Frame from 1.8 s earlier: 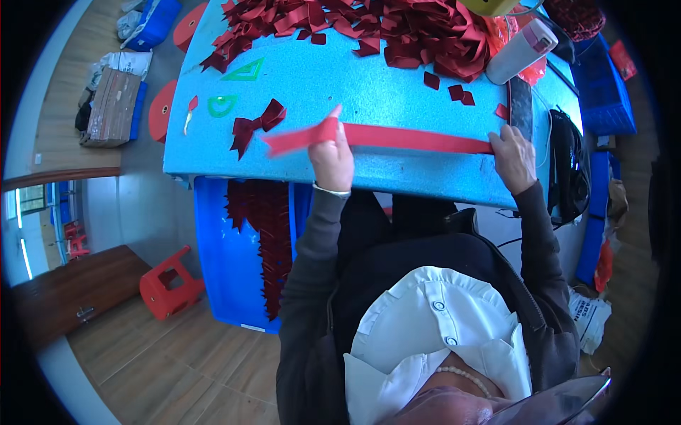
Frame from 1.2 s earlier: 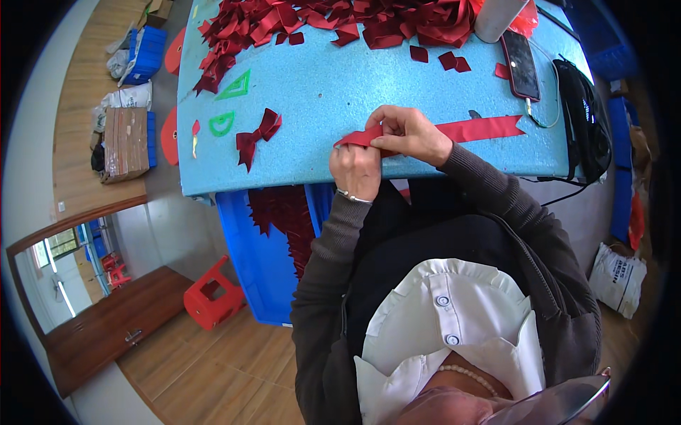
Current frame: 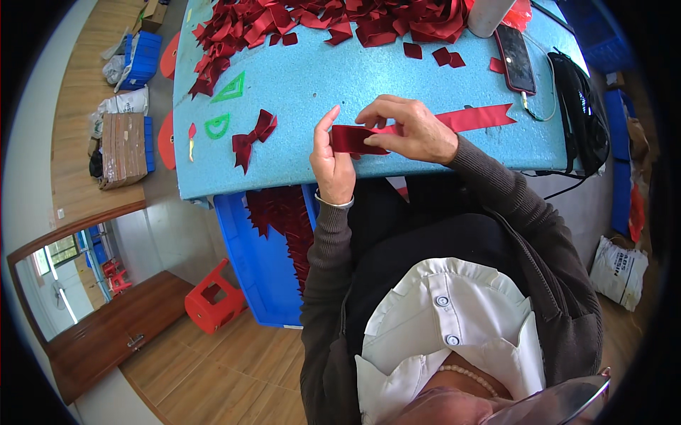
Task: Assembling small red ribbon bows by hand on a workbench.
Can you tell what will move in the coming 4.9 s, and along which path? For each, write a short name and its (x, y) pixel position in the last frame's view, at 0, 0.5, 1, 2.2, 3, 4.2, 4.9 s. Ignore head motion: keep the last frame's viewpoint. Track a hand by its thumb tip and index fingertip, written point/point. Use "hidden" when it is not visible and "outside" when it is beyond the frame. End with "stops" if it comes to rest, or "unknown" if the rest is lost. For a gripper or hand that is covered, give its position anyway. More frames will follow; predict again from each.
long red ribbon strip: (381, 136) (392, 142) (410, 141) (382, 141) (387, 126) (420, 148) (347, 140)
left hand: (342, 140)/(337, 110) (364, 132)/(366, 102) (391, 135)/(394, 106) (361, 135)/(363, 121) (366, 129)/(369, 123) (364, 142)/(384, 131) (296, 151)/(309, 140)
right hand: (372, 134)/(362, 116) (388, 134)/(384, 124) (405, 130)/(403, 122) (393, 136)/(396, 131) (404, 124)/(406, 119) (426, 168)/(440, 142) (385, 209)/(382, 200)

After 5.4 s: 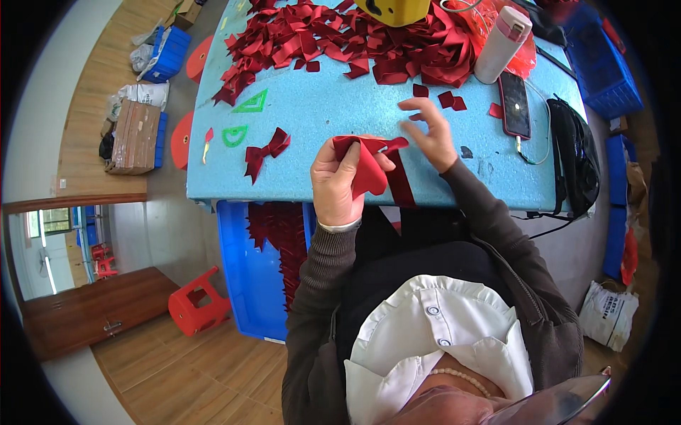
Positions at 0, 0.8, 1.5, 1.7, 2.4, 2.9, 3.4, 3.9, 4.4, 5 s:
long red ribbon strip: (381, 154) (392, 131) (379, 130) (376, 138) (396, 142) (410, 142) (418, 139) (404, 143) (389, 148) (392, 153)
left hand: (354, 146)/(363, 139) (361, 116)/(369, 108) (352, 125)/(357, 117) (349, 129)/(353, 121) (388, 144)/(381, 136) (399, 148)/(389, 138) (403, 142)/(397, 133) (395, 144)/(393, 138) (383, 151)/(380, 143) (384, 157)/(384, 148)
right hand: (403, 122)/(400, 106) (393, 118)/(395, 105) (379, 123)/(379, 113) (376, 129)/(377, 118) (391, 128)/(387, 128) (404, 131)/(397, 131) (423, 119)/(407, 115) (402, 132)/(398, 132) (391, 134)/(387, 132) (392, 140)/(390, 136)

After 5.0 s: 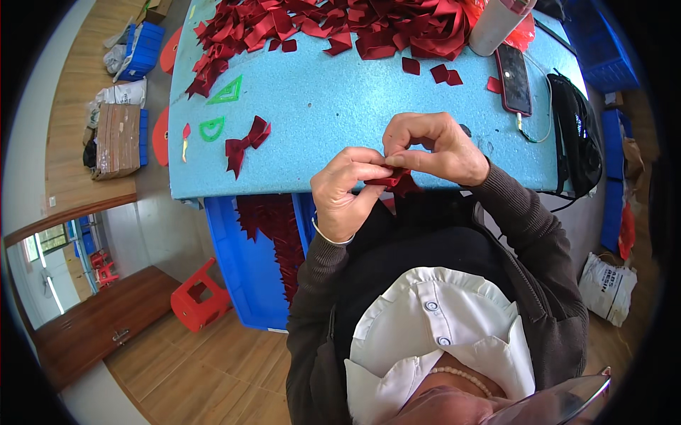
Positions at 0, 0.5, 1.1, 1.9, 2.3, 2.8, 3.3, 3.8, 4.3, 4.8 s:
long red ribbon strip: (395, 178) (394, 173) (395, 168) (421, 159) (413, 157) (412, 156) (414, 166) (415, 161) (406, 155) (423, 156)
left hand: (384, 179)/(384, 172) (383, 172)/(383, 164) (388, 168)/(388, 159) (405, 160)/(400, 152) (402, 161)/(399, 151) (408, 163)/(404, 153) (404, 170)/(403, 158) (402, 167)/(401, 155) (400, 155)/(396, 146) (412, 161)/(407, 154)
right hand: (396, 163)/(392, 157) (396, 160)/(391, 156) (406, 151)/(397, 145) (437, 151)/(420, 127) (433, 146)/(421, 136) (424, 145)/(421, 142) (423, 155)/(418, 151) (422, 144)/(413, 139) (421, 144)/(407, 138) (435, 141)/(423, 133)

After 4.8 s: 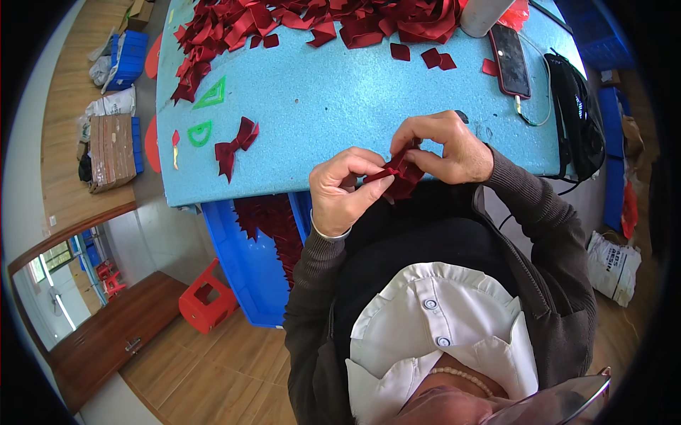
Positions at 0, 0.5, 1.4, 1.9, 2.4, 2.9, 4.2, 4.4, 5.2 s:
long red ribbon strip: (400, 173) (403, 165) (277, 307) (354, 272) (390, 266) (481, 195) (512, 109) (498, 103) (465, 99)
left hand: (388, 180)/(382, 173) (389, 172)/(381, 168) (267, 278)/(253, 278) (348, 239)/(343, 223) (358, 236)/(345, 198) (487, 218)/(469, 175) (526, 106)/(516, 104) (511, 101)/(500, 96) (480, 94)/(468, 83)
right hand: (415, 155)/(398, 148) (433, 138)/(414, 135) (325, 305)/(271, 265) (367, 254)/(354, 212) (438, 194)/(435, 180) (510, 162)/(531, 149) (526, 99)/(547, 83) (514, 93)/(534, 75) (486, 94)/(499, 74)

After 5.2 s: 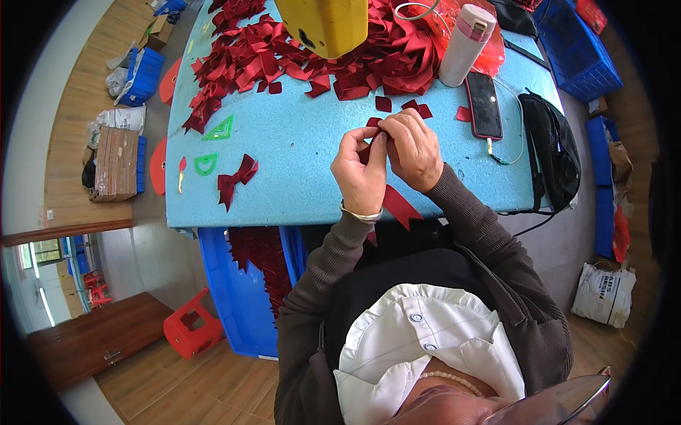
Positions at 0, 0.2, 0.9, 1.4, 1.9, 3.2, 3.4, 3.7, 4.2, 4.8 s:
long red ribbon strip: (371, 141) (371, 142) (363, 139) (361, 150) (353, 160) (361, 156) (369, 153) (383, 147) (360, 171) (362, 142)
left hand: (383, 137)/(376, 131) (379, 138)/(375, 135) (367, 148)/(367, 147) (358, 158)/(358, 158) (350, 169)/(341, 157) (345, 195)/(341, 200) (346, 194)/(347, 199) (364, 213)/(357, 211) (351, 155)/(346, 158) (362, 162)/(342, 155)
right hand: (389, 136)/(387, 122) (388, 137)/(384, 124) (378, 141)/(374, 132) (372, 148)/(367, 138) (360, 155)/(357, 154) (366, 139)/(365, 141) (373, 136)/(372, 139) (387, 125)/(386, 126) (363, 152)/(364, 153) (364, 130)/(363, 131)

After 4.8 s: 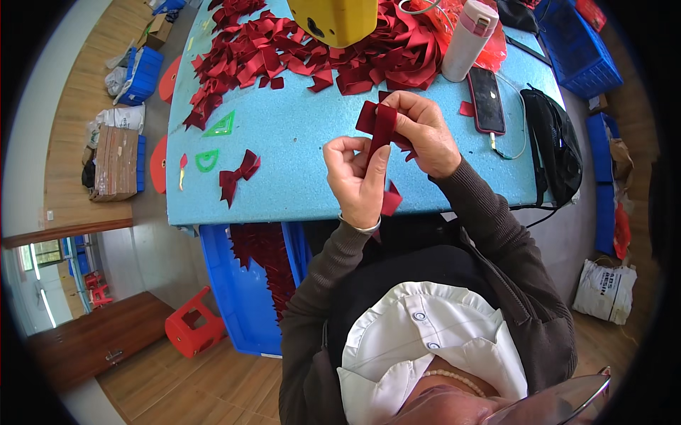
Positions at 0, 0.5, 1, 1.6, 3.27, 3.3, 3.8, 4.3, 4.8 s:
long red ribbon strip: (382, 126) (396, 123) (377, 175) (385, 164) (353, 173) (352, 173) (326, 192) (309, 214) (309, 208)
left hand: (383, 147)/(361, 140) (393, 154)/(388, 152) (357, 153)/(364, 141) (356, 219)/(368, 218) (345, 170)/(339, 165) (343, 171)/(338, 167) (319, 196)/(316, 192) (304, 216)/(301, 213) (311, 213)/(308, 208)
right hand: (384, 114)/(382, 116) (398, 110)/(396, 112) (386, 170)/(383, 173) (391, 155)/(385, 149) (361, 167)/(356, 167) (360, 167)/(355, 167) (328, 188)/(328, 185) (315, 210)/(314, 205) (319, 207)/(309, 204)

